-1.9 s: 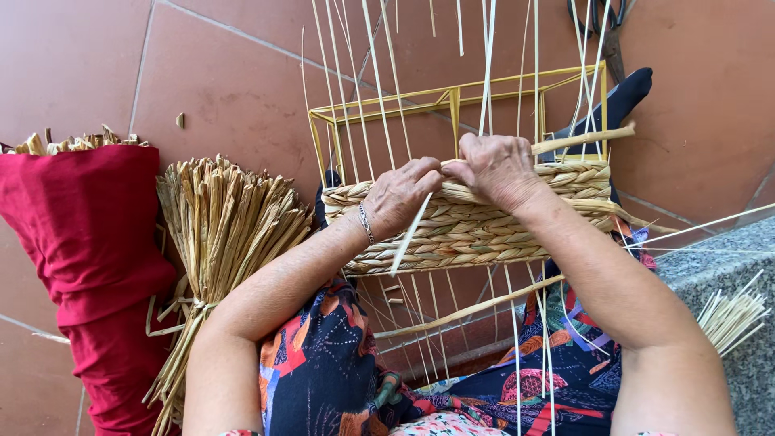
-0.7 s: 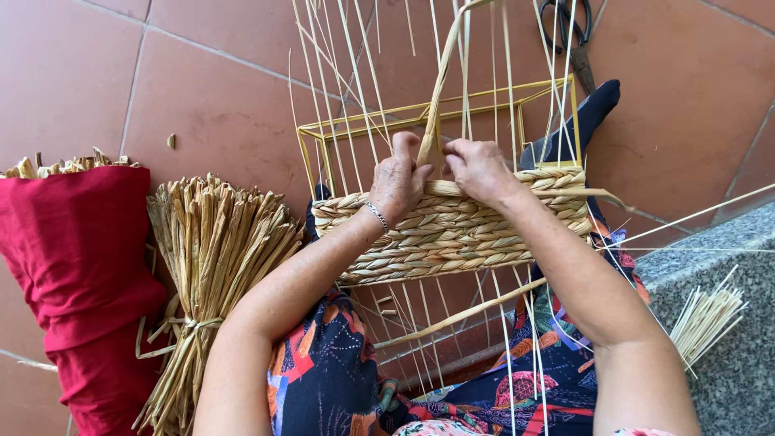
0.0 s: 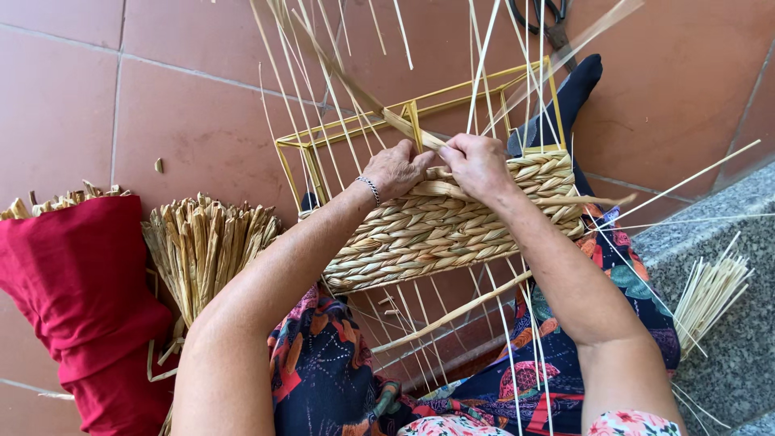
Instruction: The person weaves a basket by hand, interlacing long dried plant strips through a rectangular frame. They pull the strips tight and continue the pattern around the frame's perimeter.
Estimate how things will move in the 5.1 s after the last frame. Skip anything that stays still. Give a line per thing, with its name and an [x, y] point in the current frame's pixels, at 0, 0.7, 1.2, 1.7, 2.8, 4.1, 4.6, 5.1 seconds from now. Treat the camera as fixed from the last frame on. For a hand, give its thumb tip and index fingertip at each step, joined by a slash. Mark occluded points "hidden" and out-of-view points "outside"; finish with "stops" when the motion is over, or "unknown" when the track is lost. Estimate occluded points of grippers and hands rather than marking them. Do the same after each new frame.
woven basket on yellow wire frame: [438, 203] [437, 198] [422, 194] [403, 186] [397, 244] [414, 289] [411, 271] [422, 272]
dried plant strip: [351, 85] [350, 96] [356, 108] [337, 87] [401, 166] [614, 269] [568, 251] [633, 187]
left hand: [427, 156]/[412, 157] [425, 155]/[412, 150] [297, 201]/[283, 184] [273, 195]/[284, 204] [250, 245]/[270, 244] [317, 284]/[316, 285] [435, 239]/[431, 234] [450, 240]/[454, 237]
right hand: [441, 147]/[441, 152] [481, 151]/[472, 153] [448, 136]/[451, 141] [434, 138]/[448, 149] [509, 221]/[503, 218] [571, 273]/[562, 251] [455, 269]/[457, 261] [465, 251]/[467, 240]

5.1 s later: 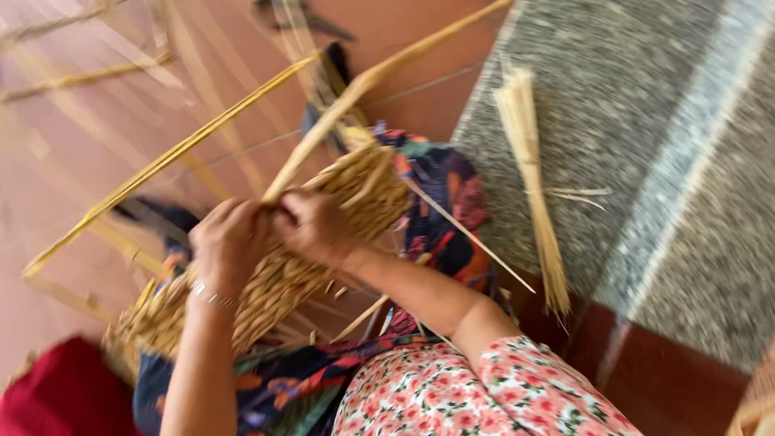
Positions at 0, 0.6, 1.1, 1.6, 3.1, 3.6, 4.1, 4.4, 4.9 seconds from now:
woven basket on yellow wire frame: [248, 248] [259, 237] [253, 240] [260, 240] [269, 248] [267, 250] [265, 246] [270, 250] [276, 248]
dried plant strip: [375, 75] [390, 146] [402, 145] [347, 121] [382, 182] [327, 130] [361, 156] [376, 177] [348, 189]
dried plant strip: hidden hidden hidden [370, 165] hidden [392, 195] [404, 182] [405, 188] [403, 156]
left hand: [263, 210]/[261, 206] [268, 226]/[263, 210] [265, 226]/[264, 220] [261, 211]/[255, 210] [264, 191]/[263, 197] [293, 235]/[267, 234] [272, 241]/[268, 232] [258, 203]/[248, 204] [277, 210]/[276, 205]
right hand: [276, 211]/[276, 202] [300, 215]/[300, 215] [272, 203]/[274, 197] [390, 120]/[380, 106] [323, 200]/[329, 190] [304, 162]/[321, 155] [281, 204]/[297, 190] [307, 217]/[317, 204] [352, 193]/[351, 182]

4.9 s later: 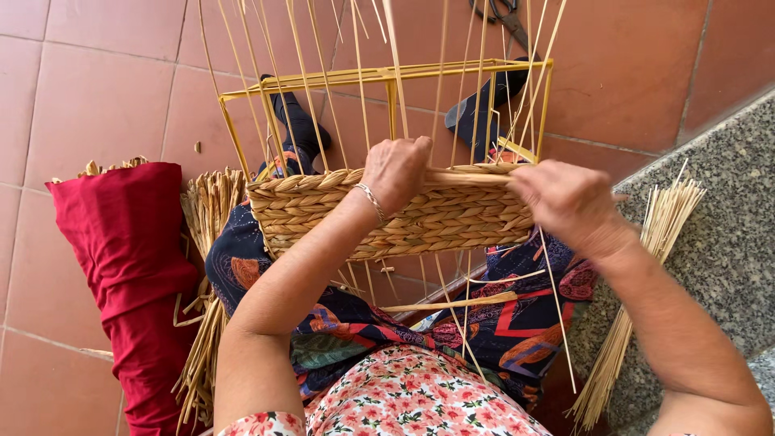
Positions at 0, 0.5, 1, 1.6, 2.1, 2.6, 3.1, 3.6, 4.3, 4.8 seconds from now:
woven basket on yellow wire frame: [394, 194] [389, 193] [394, 193] [388, 195] [385, 191] [386, 191] [384, 193] [384, 194] [381, 196] [376, 196]
dried plant strip: [509, 179] [525, 201] [539, 201] [510, 175] [611, 161] [564, 179] [557, 189] [523, 175] [584, 209] [579, 211]
dried plant strip: [585, 177] [600, 145] [576, 164] [547, 183] [524, 198] [586, 201] [588, 177] [590, 149] [669, 211] [591, 158]
left hand: [415, 160]/[415, 155] [433, 162]/[428, 165] [426, 171]/[422, 164] [433, 162]/[447, 157] [446, 156]/[446, 146] [442, 156]/[430, 152] [456, 151]/[457, 149] [456, 182]/[471, 153] [467, 174]/[468, 159] [445, 183]/[447, 175]
right hand: [510, 185]/[515, 174] [525, 148]/[537, 148] [460, 166]/[493, 150] [510, 180]/[520, 168] [521, 152]/[526, 151] [473, 172]/[496, 172] [511, 189]/[503, 169] [520, 154]/[532, 142] [524, 151]/[535, 160] [468, 166]/[496, 159]

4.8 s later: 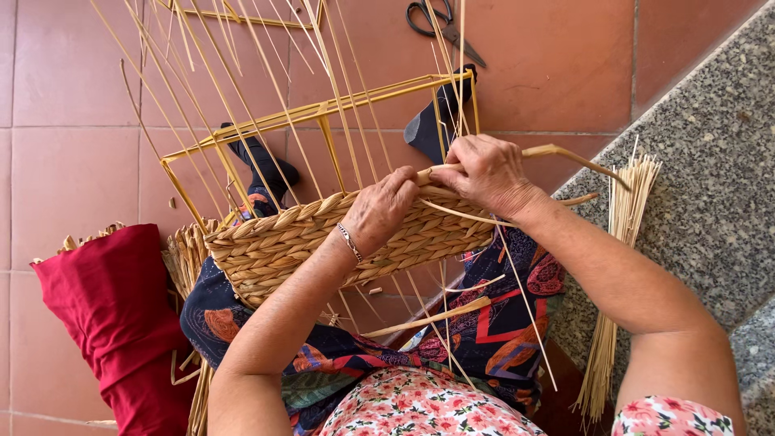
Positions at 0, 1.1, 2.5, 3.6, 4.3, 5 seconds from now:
dried plant strip: [545, 203] [596, 180] [561, 275] [527, 263] [610, 161] [438, 74]
dried plant strip: [545, 150] hidden [599, 218] [602, 144] [596, 202] [596, 202]
left hand: [411, 196]/[411, 188] [442, 155]/[439, 157] [442, 162]/[419, 119] [453, 177]/[451, 170] [464, 152]/[452, 147] [456, 156]/[434, 132]
right hand: [430, 176]/[456, 164] [497, 169]/[509, 166] [484, 190]/[494, 175] [470, 164]/[493, 157] [506, 156]/[501, 160] [496, 144]/[487, 133]

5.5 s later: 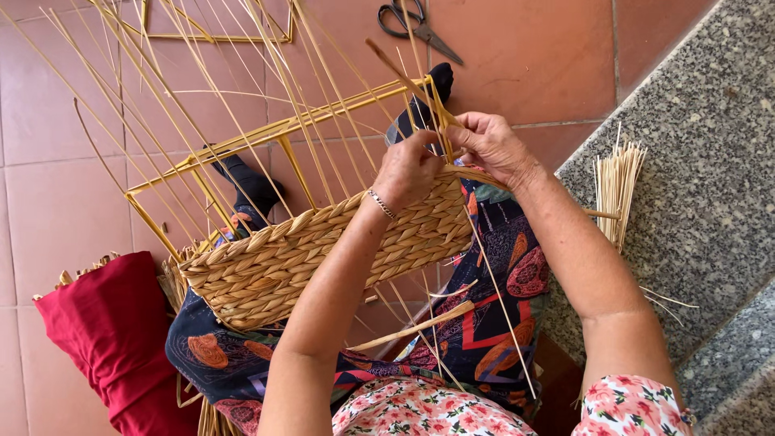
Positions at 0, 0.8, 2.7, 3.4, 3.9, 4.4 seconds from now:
woven basket on yellow wire frame: [321, 233] [354, 212] [320, 224] [325, 225] [322, 222] [318, 222]
dried plant strip: [418, 92] [560, 112] [514, 113] [566, 141] [567, 114] [465, 233]
dried plant strip: [533, 196] [533, 196] [536, 181] [582, 154] [628, 139] [589, 158]
long dried plant strip: hidden hidden outside [471, 148] [683, 99] [493, 282]
left hand: [436, 159]/[435, 142] [189, 303]/[184, 300] [441, 148]/[437, 137] [442, 146]/[443, 148] [442, 151]/[437, 126] [454, 176]/[459, 156]
right hand: [454, 125]/[447, 129] [551, 109]/[534, 112] [748, 0]/outside [462, 143]/[465, 149] [499, 143]/[522, 128] [479, 205]/[466, 221]

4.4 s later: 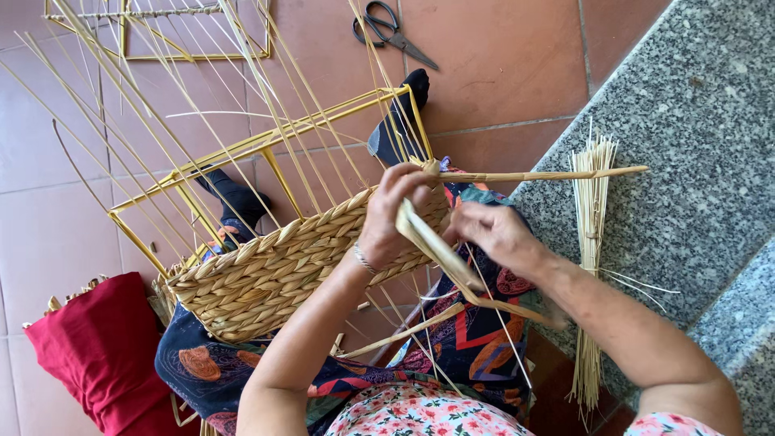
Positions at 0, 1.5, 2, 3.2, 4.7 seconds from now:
dried plant strip: [442, 248] [467, 258] [465, 253] [379, 255] [410, 257]
dried plant strip: [539, 176] [401, 103] [347, 230] hidden hidden
long dried plant strip: [472, 294] [392, 317] [385, 317] [190, 273] [283, 231]
left hand: [428, 194]/[430, 175] [419, 159]/[382, 121] [396, 220]/[391, 204] [383, 254]/[397, 221] [396, 247]/[408, 216]
right hand: [452, 221]/[443, 236] [433, 145]/[413, 169] [440, 196]/[437, 180] [404, 175]/[407, 170] [396, 159]/[383, 152]

